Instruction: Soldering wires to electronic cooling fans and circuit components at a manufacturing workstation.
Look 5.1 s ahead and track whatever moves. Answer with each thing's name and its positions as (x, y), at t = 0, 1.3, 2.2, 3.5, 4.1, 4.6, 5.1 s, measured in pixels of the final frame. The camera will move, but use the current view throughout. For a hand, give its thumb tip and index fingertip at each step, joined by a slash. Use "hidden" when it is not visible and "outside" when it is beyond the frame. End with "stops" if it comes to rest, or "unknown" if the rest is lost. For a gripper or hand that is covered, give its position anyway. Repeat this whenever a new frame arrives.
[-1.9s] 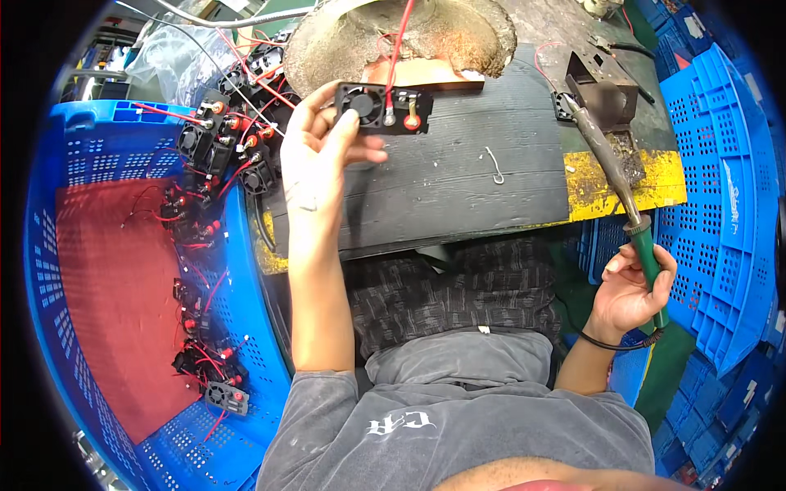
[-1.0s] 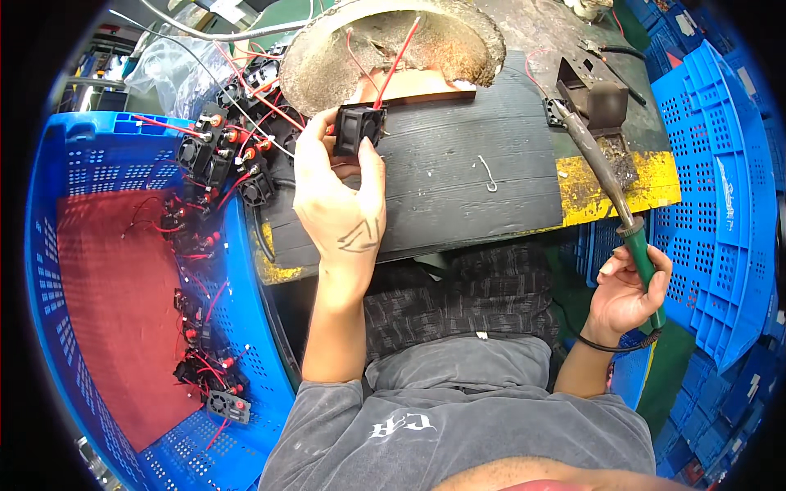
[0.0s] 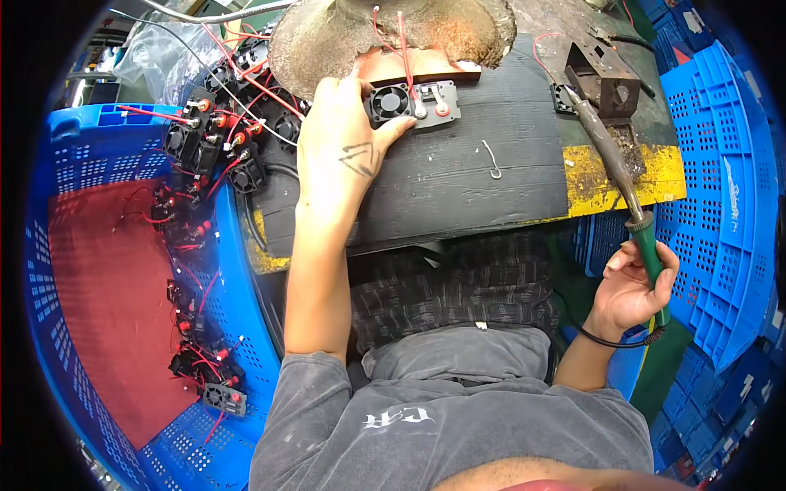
green-handled soldering iron: (629, 199) (610, 177) (569, 144) (569, 136) (571, 125) stops
black fan panel with red wires: (413, 104) (399, 95) stops
silver solder wire: (255, 118) (269, 123) (299, 110) (303, 105) stops
left hand: (404, 119)/(361, 87) (379, 134)/(373, 113) (371, 113)/(392, 85) (381, 109)/(399, 84) (388, 105)/(406, 78) (388, 107)/(409, 78) (389, 112)/(409, 83)
right hand: (673, 276)/(657, 240) (674, 258)/(655, 208) (649, 183)/(615, 157) (651, 167)/(614, 142) (656, 153)/(616, 132) (656, 149)/(617, 129) (660, 147)/(619, 131)

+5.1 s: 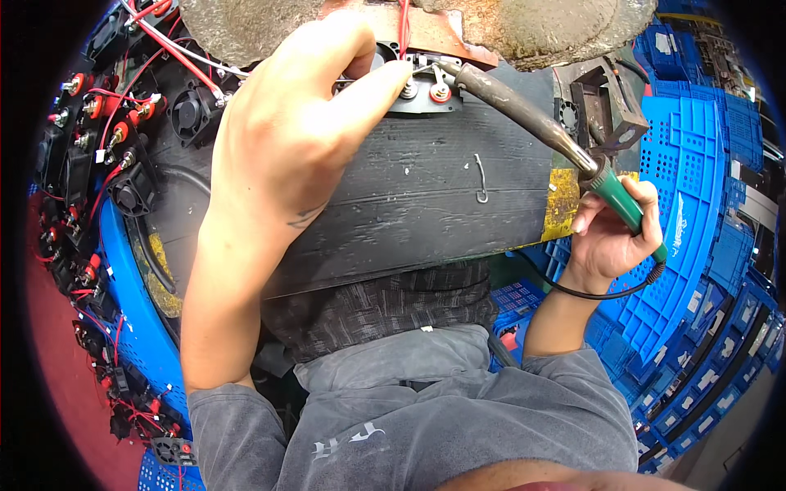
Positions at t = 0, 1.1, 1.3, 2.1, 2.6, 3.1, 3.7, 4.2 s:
green-handled soldering iron: (575, 153) (593, 176) (596, 183) (584, 178) (561, 155) stops
left hand: (368, 98)/(415, 61) (368, 105)/(396, 23) (363, 115)/(392, 33) (378, 84)/(409, 41) (368, 82)/(404, 59) (374, 86)/(410, 59) (378, 89)/(415, 63) (366, 86)/(412, 59)
right hand: (658, 208)/(627, 182) (661, 243)/(640, 209) (659, 252)/(640, 218) (652, 240)/(628, 209) (639, 212)/(610, 180) (638, 207)/(610, 179) (640, 210)/(612, 184) (642, 212)/(615, 184)

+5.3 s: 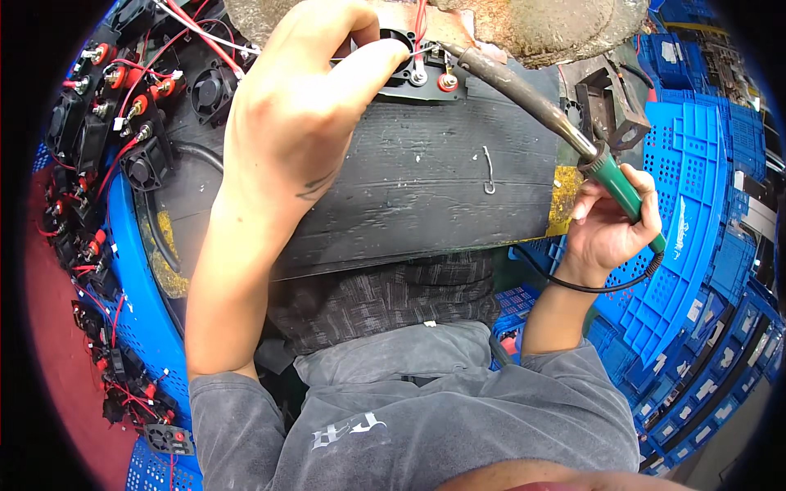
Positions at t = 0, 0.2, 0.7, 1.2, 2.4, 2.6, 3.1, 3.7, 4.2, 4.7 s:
green-handled soldering iron: (574, 139) (572, 136) (575, 136) (577, 138) (576, 136) (578, 137) (578, 142) (584, 164) (554, 147) (548, 147)
silver solder wire: (246, 49) (245, 48) (249, 45) (253, 42) (257, 42) (259, 41) (253, 51) (288, 86) stops
left hand: (381, 65)/(416, 38) (383, 66)/(414, 39) (385, 67)/(415, 39) (391, 67)/(417, 38) (398, 69)/(421, 41) (400, 71)/(425, 43) (396, 77)/(421, 49) (387, 53)/(415, 31) (368, 80)/(400, 14) (359, 87)/(379, 24)
right hand: (657, 199)/(626, 165) (656, 196)/(624, 164) (659, 192)/(627, 160) (663, 195)/(629, 163) (660, 190)/(627, 160) (661, 191)/(628, 161) (664, 195)/(630, 164) (650, 223)/(628, 192) (617, 211)/(593, 177) (611, 212)/(586, 176)

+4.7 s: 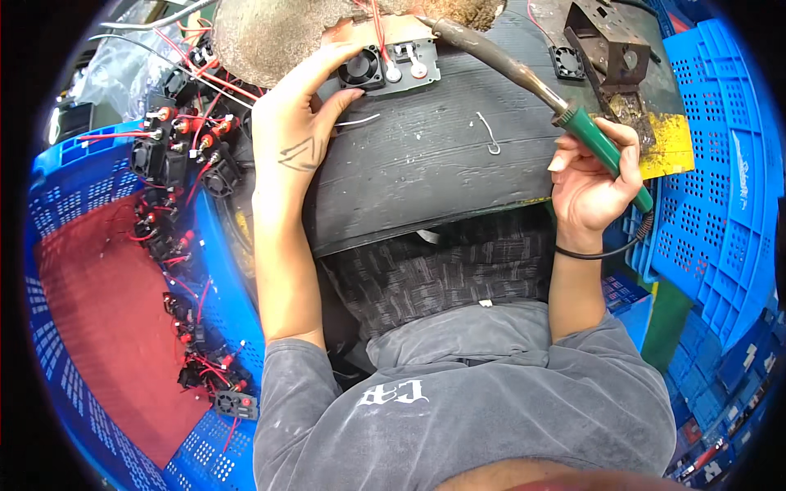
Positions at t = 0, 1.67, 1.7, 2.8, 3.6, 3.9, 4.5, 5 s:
green-handled soldering iron: (549, 98) (547, 86) (544, 86) (543, 74) (547, 90) (555, 93) stops
black fan panel with red wires: (387, 66) (201, 238) (200, 239) (210, 234) stops
black fan panel with red wires: hidden (173, 315) (173, 315) (172, 326) (198, 316) (280, 149) (361, 68) (378, 55)
left hand: (358, 95)/(350, 47) (222, 247)/(186, 248) (221, 248)/(186, 249) (180, 333)/(167, 332) (150, 314)/(155, 282) (240, 153)/(225, 126) (351, 65)/(318, 65) (371, 58)/(329, 30)

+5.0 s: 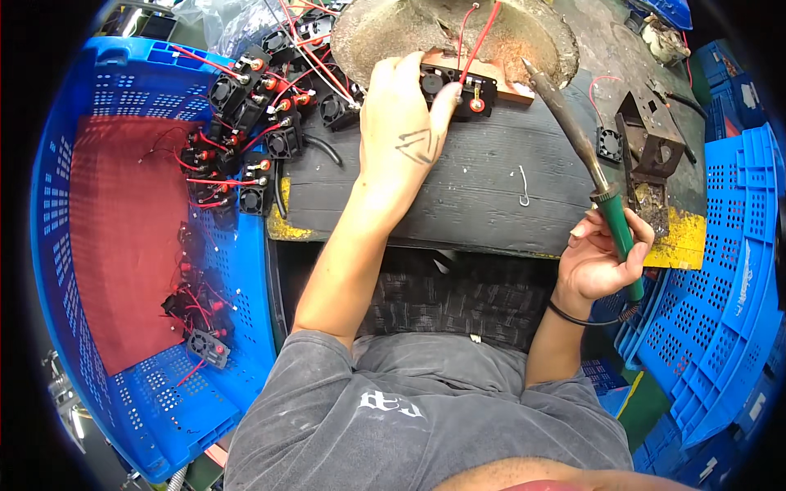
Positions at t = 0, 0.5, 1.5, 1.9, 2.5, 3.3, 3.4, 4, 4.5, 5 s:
green-handled soldering iron: (594, 172) (595, 172) (597, 176) (596, 174) (600, 178) (615, 173) (615, 170) (609, 164) (609, 158) (611, 153)
black fan panel with red wires: (458, 91) (464, 102) (453, 106) stops
silver solder wire: (332, 86) (332, 86) (336, 89) (306, 101) (330, 86) (332, 84) (333, 84) (336, 84) stops
left hand: (450, 91)/(425, 54) (444, 109)/(451, 68) (393, 128)/(397, 109) (399, 141)/(397, 131) (426, 109)/(447, 88) (425, 105)/(440, 84) unknown
right hand: (649, 250)/(627, 209) (650, 249)/(628, 209) (652, 250)/(628, 208) (652, 249)/(631, 208) (662, 239)/(635, 201) (686, 233)/(651, 195) (688, 229)/(652, 192) (688, 213)/(649, 182) (692, 205)/(651, 176) (697, 197)/(653, 168)

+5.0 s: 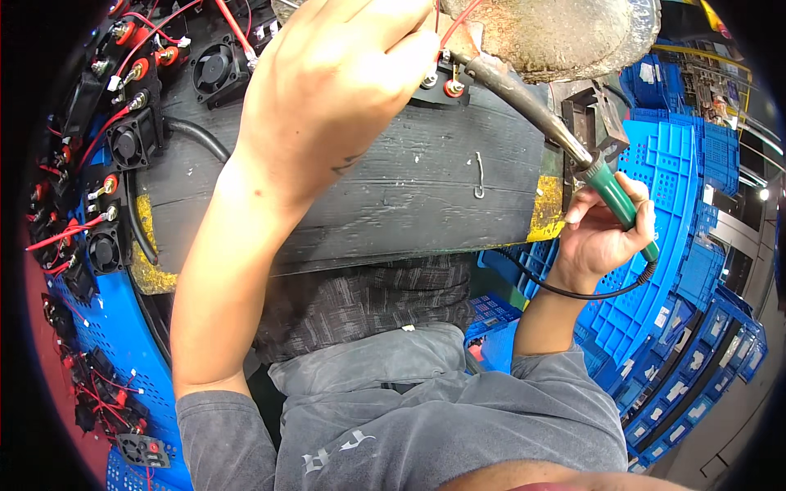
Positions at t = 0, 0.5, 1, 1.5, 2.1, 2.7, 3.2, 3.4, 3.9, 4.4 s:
silver solder wire: (290, 5) (291, 4) (288, 6) (289, 6) (291, 7) (303, 10) (281, 12) (268, 11) (257, 11) (252, 8)
left hand: (412, 51)/(441, 26) (414, 50)/(440, 24) (413, 55)/(440, 27) (422, 52)/(443, 25) (426, 49)/(447, 22) (439, 53)/(455, 27) (422, 64)/(448, 41) (416, 61)/(447, 42) (403, 58)/(433, 37) (388, 46)/(420, 22)

